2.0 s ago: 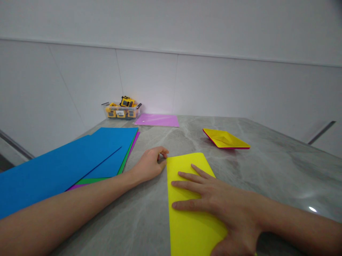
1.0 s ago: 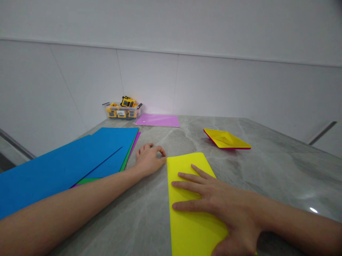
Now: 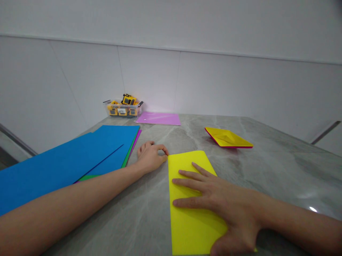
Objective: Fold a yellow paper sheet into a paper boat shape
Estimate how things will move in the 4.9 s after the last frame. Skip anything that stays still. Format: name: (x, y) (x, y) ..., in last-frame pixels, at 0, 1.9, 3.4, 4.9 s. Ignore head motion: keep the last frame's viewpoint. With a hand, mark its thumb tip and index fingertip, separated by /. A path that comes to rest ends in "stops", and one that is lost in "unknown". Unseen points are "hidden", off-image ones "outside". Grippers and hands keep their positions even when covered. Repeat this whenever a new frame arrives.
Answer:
folded yellow paper sheet: (198, 193) (200, 196) (202, 196) (188, 175)
right hand: outside/(174, 206) outside/(175, 207) (209, 249)/(179, 184) (175, 143)/(175, 132)

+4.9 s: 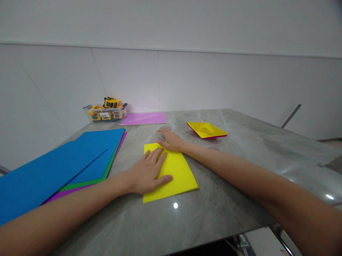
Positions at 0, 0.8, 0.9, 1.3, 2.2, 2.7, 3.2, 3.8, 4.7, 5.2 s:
folded yellow paper sheet: (169, 169) (163, 177) (162, 177) stops
left hand: (172, 178)/(167, 156) (166, 191)/(168, 160) (166, 190)/(168, 160) (166, 191)/(169, 161) (167, 194)/(178, 170) unknown
right hand: (158, 142)/(157, 131) (179, 179)/(164, 158) (182, 184)/(164, 158) (188, 201)/(165, 162) (184, 177)/(179, 145) (177, 154)/(177, 135) unknown

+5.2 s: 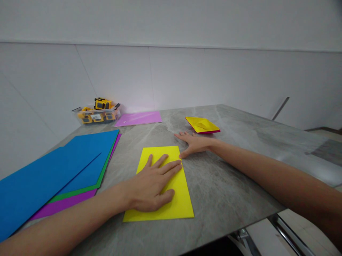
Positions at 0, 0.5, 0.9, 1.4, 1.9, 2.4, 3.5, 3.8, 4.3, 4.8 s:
folded yellow paper sheet: (160, 180) (160, 180) (160, 180) (162, 178) (161, 178) (162, 179) (162, 181) (163, 181) (158, 184) (163, 191)

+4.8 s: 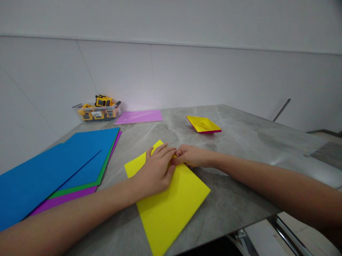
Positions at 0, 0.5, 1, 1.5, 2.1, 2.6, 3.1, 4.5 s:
folded yellow paper sheet: (163, 190) (177, 222) (166, 218) (162, 212) (177, 219) (171, 220) (165, 209) (168, 207)
left hand: (171, 165)/(178, 156) (170, 188)/(146, 187) (153, 196)/(131, 197) (141, 186)/(121, 188) (160, 184)/(152, 199) (155, 184)/(149, 193) (153, 174)/(144, 179) (156, 170)/(145, 170)
right hand: (172, 164)/(182, 165) (170, 194)/(191, 187) (175, 201)/(194, 195) (197, 175)/(212, 169) (174, 166)/(182, 170) (163, 171)/(173, 172) (164, 160)/(176, 163) (163, 159)/(173, 160)

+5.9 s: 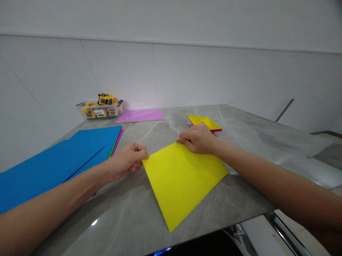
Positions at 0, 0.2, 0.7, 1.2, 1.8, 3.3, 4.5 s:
folded yellow paper sheet: (182, 178) (188, 184) (199, 195) (195, 192) (190, 193) (171, 196) (145, 154)
left hand: (151, 158)/(139, 159) (156, 157)/(149, 161) (165, 164)/(162, 173) (163, 161)/(157, 174) (157, 160)/(158, 166) (138, 160)/(140, 164) (114, 137)/(114, 141)
right hand: (177, 140)/(186, 145) (170, 149)/(175, 152) (166, 162)/(167, 165) (165, 159)/(165, 161) (164, 154)/(166, 157) (174, 153)/(176, 156) (198, 119)/(199, 123)

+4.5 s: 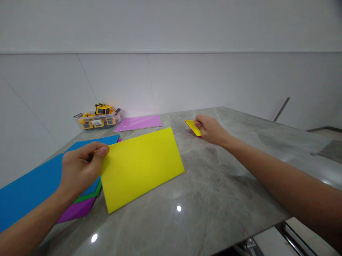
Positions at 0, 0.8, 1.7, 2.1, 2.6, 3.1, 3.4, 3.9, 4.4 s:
folded yellow paper sheet: (142, 166) (176, 198) (186, 173) (186, 195) (197, 214) (191, 210) (180, 196) (191, 207) (192, 214)
left hand: (108, 151)/(109, 155) (144, 167)/(146, 171) (123, 156)/(121, 160) (155, 171)/(148, 187) (159, 177)/(154, 193) (154, 177)/(150, 191) (148, 172)/(143, 187) (154, 176)/(149, 191) (151, 180)/(152, 187)
right hand: (195, 127)/(196, 131) (164, 163)/(165, 165) (178, 145)/(180, 148) (162, 160)/(163, 163) (161, 167)/(158, 172) (162, 163)/(161, 170) (170, 154)/(170, 160) (160, 164)/(161, 170) (163, 168)/(163, 174)

